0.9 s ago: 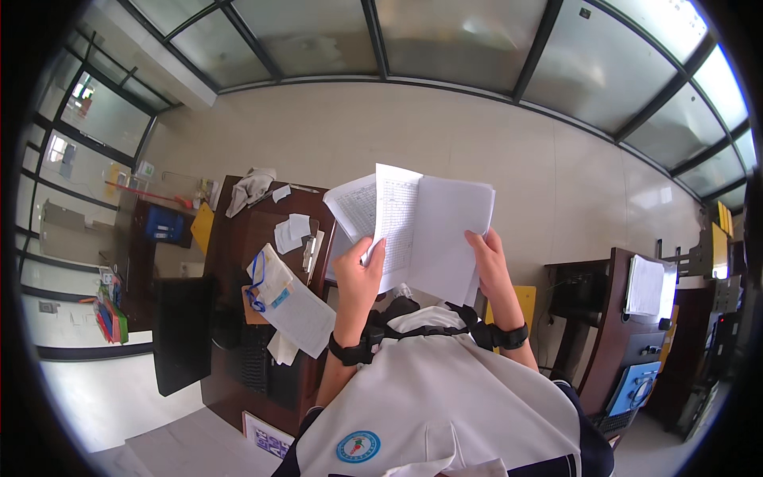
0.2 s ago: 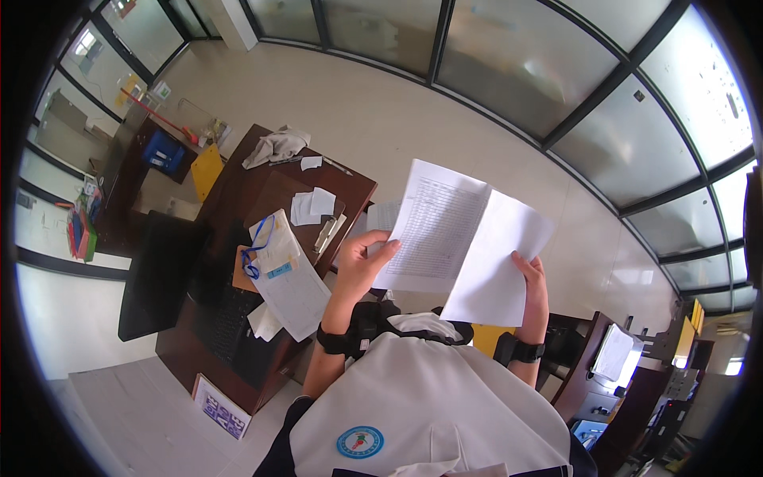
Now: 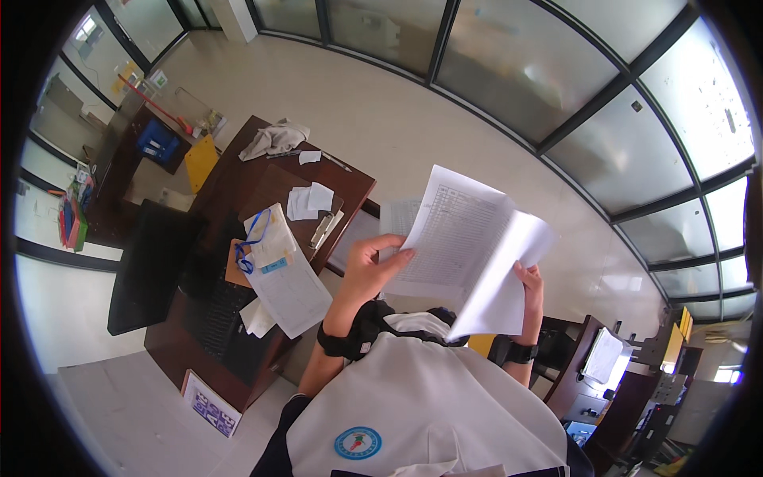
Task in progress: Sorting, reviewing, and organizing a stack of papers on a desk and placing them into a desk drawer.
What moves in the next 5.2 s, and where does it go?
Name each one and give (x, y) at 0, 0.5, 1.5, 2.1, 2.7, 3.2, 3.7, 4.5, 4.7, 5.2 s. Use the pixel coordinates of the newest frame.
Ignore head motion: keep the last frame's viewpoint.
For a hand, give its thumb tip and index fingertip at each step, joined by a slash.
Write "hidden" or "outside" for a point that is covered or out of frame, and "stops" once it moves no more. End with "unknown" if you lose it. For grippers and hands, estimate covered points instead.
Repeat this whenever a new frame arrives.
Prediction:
stack of white printed papers: (471, 253) (485, 270) (450, 241) (478, 214) (482, 184) (491, 181) (487, 170) (449, 151) (462, 144) (450, 158)
loose sheets with printed tables: (398, 219) (381, 219) (344, 219) (368, 206) (430, 166) (423, 155) (416, 145) (323, 214) (357, 166) (380, 175)
left hand: (410, 256)/(409, 249) (382, 267)/(387, 254) (356, 240)/(355, 230) (340, 238)/(307, 198) (456, 224)/(447, 205) (481, 203)/(478, 201) (432, 181)/(425, 183) (317, 247)/(304, 224) (355, 222)/(318, 181) (371, 205)/(339, 172)
right hand: (516, 263)/(508, 250) (519, 274)/(510, 255) (506, 249)/(500, 242) (519, 209)/(512, 202) (505, 179)/(497, 175) (499, 174)/(490, 178) (500, 168)/(493, 168) (493, 149)/(484, 147) (477, 146)/(466, 144) (483, 153)/(470, 148)

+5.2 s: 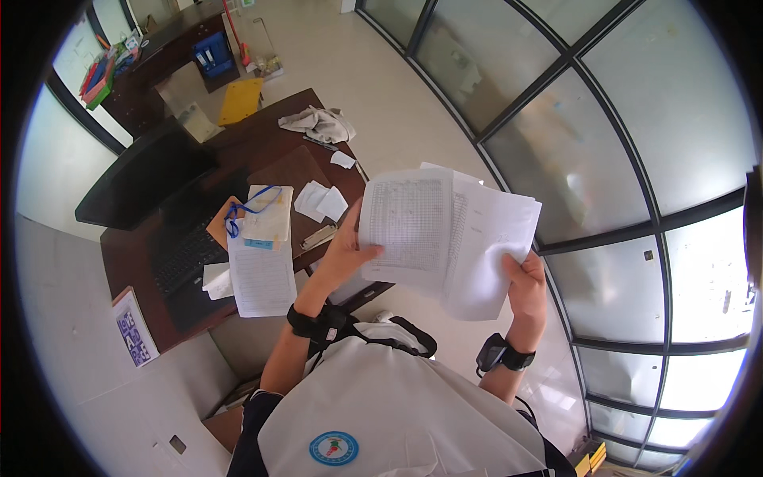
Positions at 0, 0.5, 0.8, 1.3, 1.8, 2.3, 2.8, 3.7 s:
stack of white printed papers: (477, 244) (459, 262) (469, 271) (472, 271) (460, 258) (446, 252) (348, 254) (266, 244)
loose sheets with printed tables: (405, 224) (425, 258) (437, 271) (446, 263) (431, 250) hidden hidden hidden
left hand: (383, 248)/(369, 200) (398, 257)/(406, 253) (407, 269)/(416, 265) (426, 264)/(417, 231) (429, 267)/(427, 257) (430, 267)/(424, 251) (329, 261)/(334, 252) (258, 262)/(256, 254)
right hand: (507, 256)/(498, 245) (512, 272)/(506, 256) (521, 279)/(514, 262) (522, 285)/(516, 269) (496, 277)/(489, 264) (434, 293)/(442, 259) (370, 254)/(362, 247) (287, 242)/(285, 236)

